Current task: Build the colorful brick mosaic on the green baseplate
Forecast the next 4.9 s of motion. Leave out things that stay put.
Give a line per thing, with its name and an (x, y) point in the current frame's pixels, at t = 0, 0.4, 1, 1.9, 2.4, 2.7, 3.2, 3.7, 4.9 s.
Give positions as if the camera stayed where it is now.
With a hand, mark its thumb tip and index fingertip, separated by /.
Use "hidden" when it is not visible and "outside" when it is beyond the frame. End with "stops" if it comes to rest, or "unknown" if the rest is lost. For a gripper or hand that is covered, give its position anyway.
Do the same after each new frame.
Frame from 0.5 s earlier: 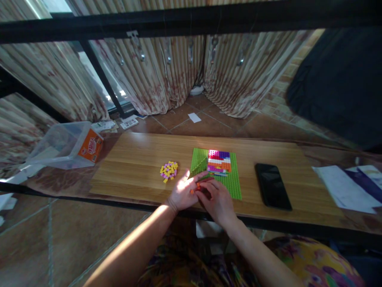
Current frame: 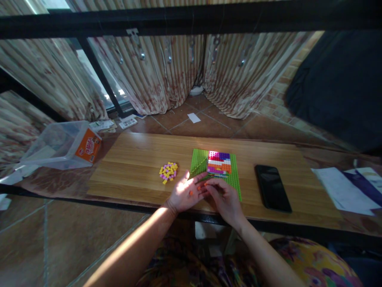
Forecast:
small orange brick: (203, 185) (211, 185) (225, 173) (226, 170) (226, 170) (226, 169) hidden hidden hidden
small orange brick: (198, 189) (200, 188) (199, 188) (199, 188) (199, 189) (198, 188) (199, 189) (198, 192) (223, 170)
right hand: (208, 186)/(206, 186) (216, 184)/(211, 179) (229, 175)/(228, 172) (229, 173)/(225, 171) (228, 172)/(229, 170) (228, 173)/(230, 171) (215, 186)/(209, 182) (200, 192)/(198, 190) (226, 173)/(225, 171)

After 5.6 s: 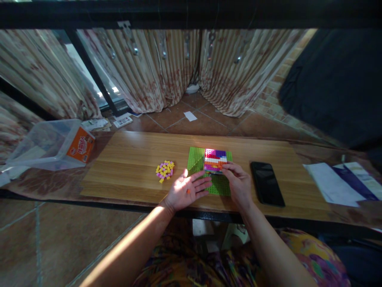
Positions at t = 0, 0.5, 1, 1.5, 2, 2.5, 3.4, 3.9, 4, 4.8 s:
small orange brick: (188, 191) (189, 191) (194, 189) (200, 186) (219, 170) (218, 165) (218, 165) hidden hidden hidden
right hand: (223, 169)/(223, 168) (215, 180)/(213, 175) (188, 196)/(187, 191) (202, 186)/(200, 184) (221, 172)/(219, 166) (220, 171)/(218, 162) (220, 165)/(224, 158) (220, 165)/(222, 158) (221, 165)/(222, 158) (167, 180)/(168, 178)

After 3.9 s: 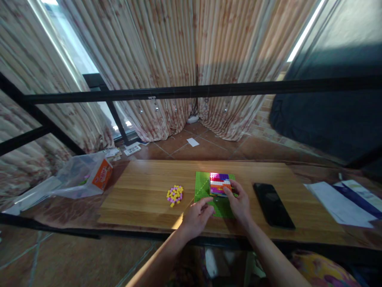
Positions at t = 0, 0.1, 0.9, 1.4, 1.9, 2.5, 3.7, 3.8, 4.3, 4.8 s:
bunch of small pink bricks: (175, 195) (175, 195) (175, 195) (175, 195) (175, 195) (175, 195) (175, 195) (175, 195) (176, 214) (171, 218)
left hand: (214, 207)/(215, 200) (200, 208)/(201, 202) (173, 208)/(174, 206) (168, 207)/(171, 205) (168, 208)/(171, 200) (172, 201)/(170, 202) (175, 208)/(174, 207) (176, 208)/(176, 207) (173, 204)/(179, 206) (172, 205)/(175, 208)
right hand: (226, 188)/(227, 181) (226, 188)/(227, 181) (178, 204)/(179, 202) (178, 204)/(175, 202) (177, 201)/(174, 200) (179, 202)/(179, 200) (186, 200)/(185, 199) (186, 199)/(186, 200) (180, 205)/(177, 203) (188, 201)/(187, 204)

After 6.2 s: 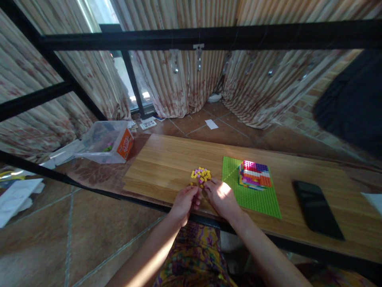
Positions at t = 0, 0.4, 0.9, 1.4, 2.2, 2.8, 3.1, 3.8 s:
bunch of small pink bricks: (195, 200) (195, 201) (192, 197) (189, 201) (188, 194) stops
left hand: (199, 188)/(201, 192) (201, 189)/(203, 193) (195, 187)/(198, 190) (193, 186)/(195, 189) (206, 191)/(202, 197) (189, 184)/(191, 184) stops
right hand: (206, 187)/(205, 190) (210, 187)/(208, 189) (205, 183)/(199, 183) (204, 182)/(201, 180) (204, 194)/(202, 194) (208, 175)/(204, 171) (207, 179)/(204, 177) (208, 169)/(206, 171)

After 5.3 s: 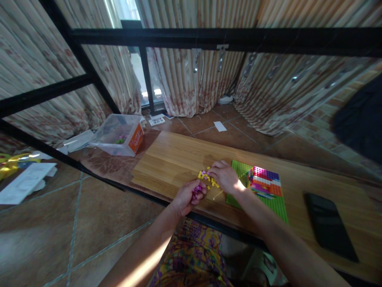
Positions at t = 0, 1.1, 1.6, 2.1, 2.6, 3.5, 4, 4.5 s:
left hand: (201, 181)/(204, 186) (194, 178)/(202, 182) (197, 180)/(200, 185) (195, 177)/(201, 183) (198, 180)/(201, 184) (200, 180)/(201, 184) stops
right hand: (209, 173)/(207, 174) (206, 176)/(204, 178) (206, 171)/(203, 171) (202, 175)/(200, 175) (202, 172)/(201, 174) (225, 192)/(221, 190) (278, 192)/(266, 188) (272, 185)/(263, 180)

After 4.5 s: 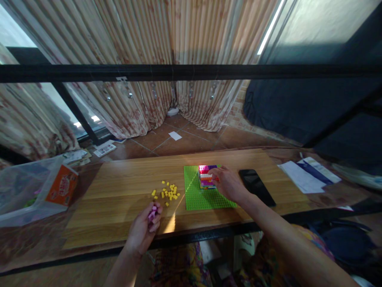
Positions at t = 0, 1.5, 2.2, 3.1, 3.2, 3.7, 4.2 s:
bunch of small pink bricks: (153, 213) (171, 218) (204, 201) (206, 199) hidden hidden hidden
left hand: (156, 206)/(158, 206) (174, 205)/(177, 209) (204, 186)/(204, 199) (206, 186)/(210, 188) (208, 185)/(212, 187) (212, 185)/(215, 183) (212, 185)/(215, 183)
right hand: (215, 179)/(208, 178) (216, 177)/(213, 177) (208, 196)/(205, 194) (215, 184)/(214, 184) (215, 183)/(214, 183) (216, 180)/(216, 181) (216, 180)/(215, 182)

